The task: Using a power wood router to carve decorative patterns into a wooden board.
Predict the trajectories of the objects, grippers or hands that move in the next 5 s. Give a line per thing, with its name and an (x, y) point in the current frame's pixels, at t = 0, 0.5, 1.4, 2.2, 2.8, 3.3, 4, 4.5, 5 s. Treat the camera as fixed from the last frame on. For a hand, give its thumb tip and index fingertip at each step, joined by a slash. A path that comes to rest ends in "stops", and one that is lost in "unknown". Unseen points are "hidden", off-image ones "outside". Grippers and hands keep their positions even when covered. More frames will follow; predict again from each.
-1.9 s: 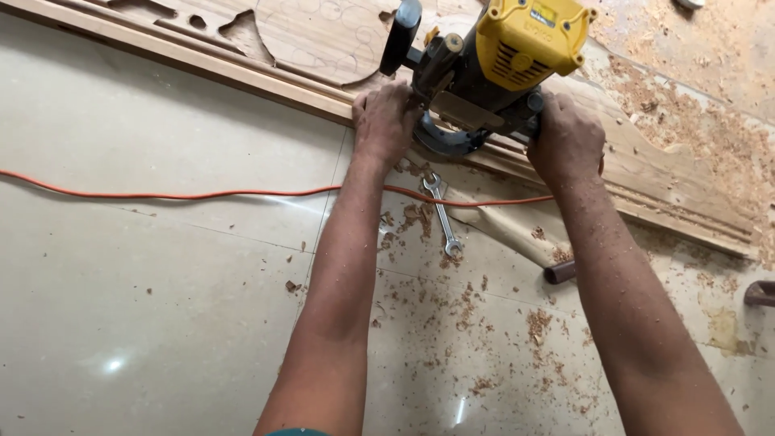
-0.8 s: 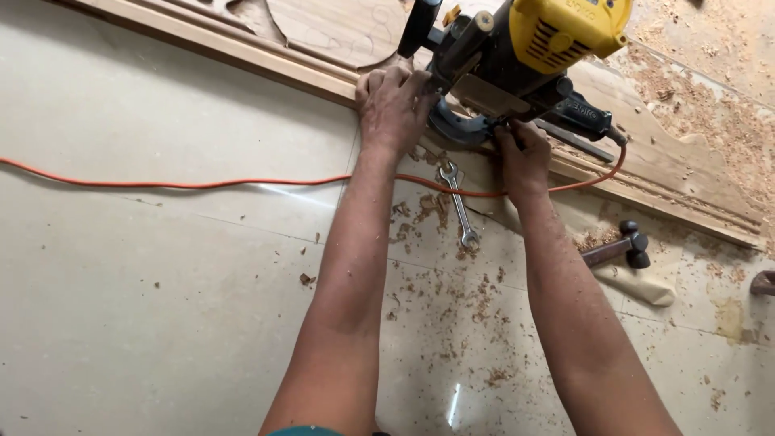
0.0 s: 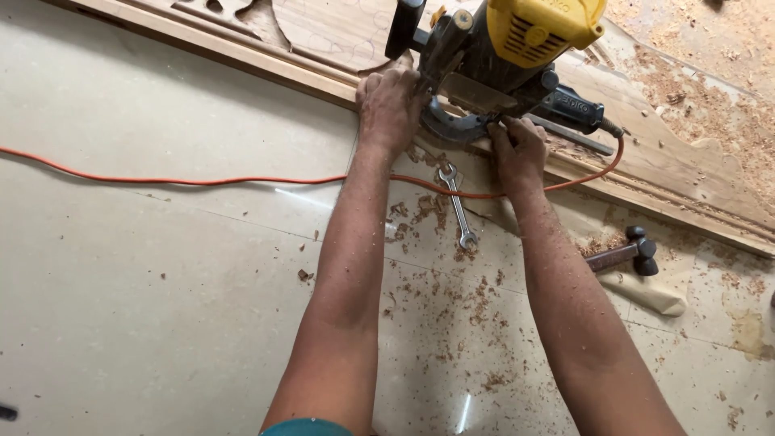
yellow and black wood router: (499, 63) (497, 61) (486, 60) (498, 62) (498, 63) (500, 62) (504, 63) (510, 63) (514, 74)
left hand: (425, 92)/(422, 80) (420, 92)/(419, 75) (416, 91)/(414, 75) (428, 90)/(428, 77) (427, 91)/(428, 83) (425, 90)/(424, 75) (429, 92)/(431, 75) (433, 98)/(436, 76) (436, 107)/(437, 83)
right hand: (492, 127)/(497, 122) (490, 125)/(494, 118) (479, 127)/(489, 116) (491, 124)/(498, 117) (488, 128)/(496, 123) (491, 123)/(500, 117) (494, 123)/(502, 115) (499, 121)/(507, 114) (501, 127)/(513, 124)

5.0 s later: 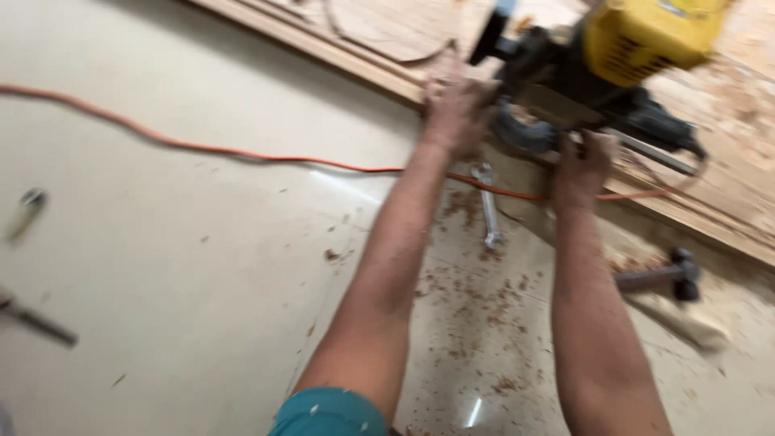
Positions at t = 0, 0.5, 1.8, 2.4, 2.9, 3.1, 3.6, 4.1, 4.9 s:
yellow and black wood router: (587, 80) (592, 77) (543, 66) (559, 70) (557, 70) (552, 74) (576, 79) (559, 78) (552, 78)
left hand: (498, 109)/(502, 84) (504, 108)/(507, 85) (465, 90)/(474, 71) (480, 94)/(488, 73) (485, 100)/(486, 83) (484, 99)/(484, 83) (496, 108)/(496, 85) (487, 107)/(489, 84) (482, 103)/(487, 84)
right hand: (564, 135)/(578, 133) (569, 141)/(578, 134) (536, 130)/(544, 126) (547, 130)/(555, 126) (550, 131)/(556, 129) (553, 135)/(562, 138) (558, 145)/(569, 134) (551, 144)/(560, 138) (552, 136)/(560, 132)

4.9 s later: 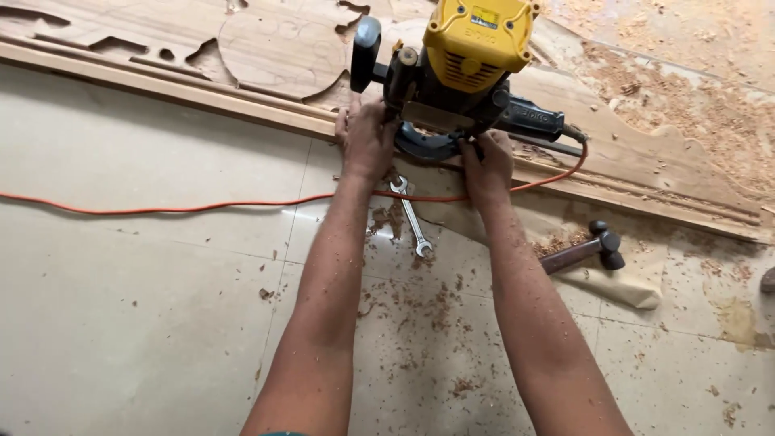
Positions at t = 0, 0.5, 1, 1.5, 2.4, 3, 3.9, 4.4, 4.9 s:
yellow and black wood router: (449, 88) (453, 87) (456, 89) (461, 90) (469, 94) (469, 98) (469, 101) (465, 100) (456, 102)
left hand: (393, 122)/(393, 103) (396, 123)/(395, 104) (399, 123)/(397, 107) (402, 123)/(402, 107) (408, 129)/(406, 114) (411, 131)/(410, 119) (408, 136)/(408, 125) (407, 134)/(406, 119) (406, 129)/(405, 116)
right hand: (462, 141)/(469, 136) (464, 143)/(470, 137) (463, 144)/(469, 139) (466, 146)/(474, 144) (471, 149)/(477, 145) stops

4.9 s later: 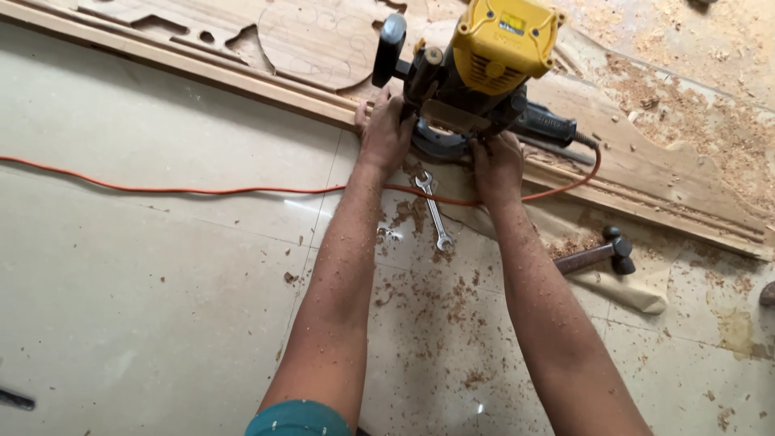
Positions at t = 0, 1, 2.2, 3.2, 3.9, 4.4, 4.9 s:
yellow and black wood router: (465, 90) (480, 101) (467, 98) (488, 93) (484, 93) (483, 95) (470, 89)
left hand: (415, 114)/(415, 101) (416, 132)/(413, 118) (416, 131)/(415, 114) (427, 135)/(421, 112) (427, 129)/(421, 111) (427, 129)/(422, 113) (420, 116)/(419, 104)
right hand: (477, 142)/(482, 133) (477, 154)/(481, 148) (476, 150)/(481, 141) (485, 164)/(492, 157) (488, 153)/(494, 149) (491, 149)/(494, 139) (479, 140)/(484, 130)

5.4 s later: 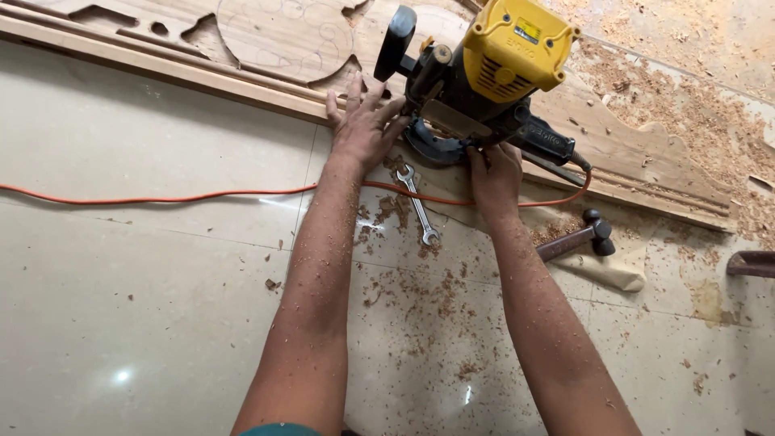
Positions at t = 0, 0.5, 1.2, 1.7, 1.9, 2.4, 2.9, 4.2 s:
yellow and black wood router: (475, 94) (471, 95) (482, 90) (495, 96) (497, 95) (491, 96) (477, 88) (474, 90)
left hand: (408, 121)/(408, 105) (407, 123)/(406, 109) (423, 120)/(421, 105) (427, 122)/(425, 108) (428, 122)/(425, 106) (423, 122)/(423, 109) (414, 123)/(414, 104) (408, 119)/(404, 102)
right hand: (473, 150)/(478, 142) (471, 149)/(476, 140) (487, 146)/(493, 139) (489, 150)/(495, 140) (491, 150)/(495, 141) (485, 148)/(489, 140) (481, 145)/(486, 139) (470, 147)/(476, 142)

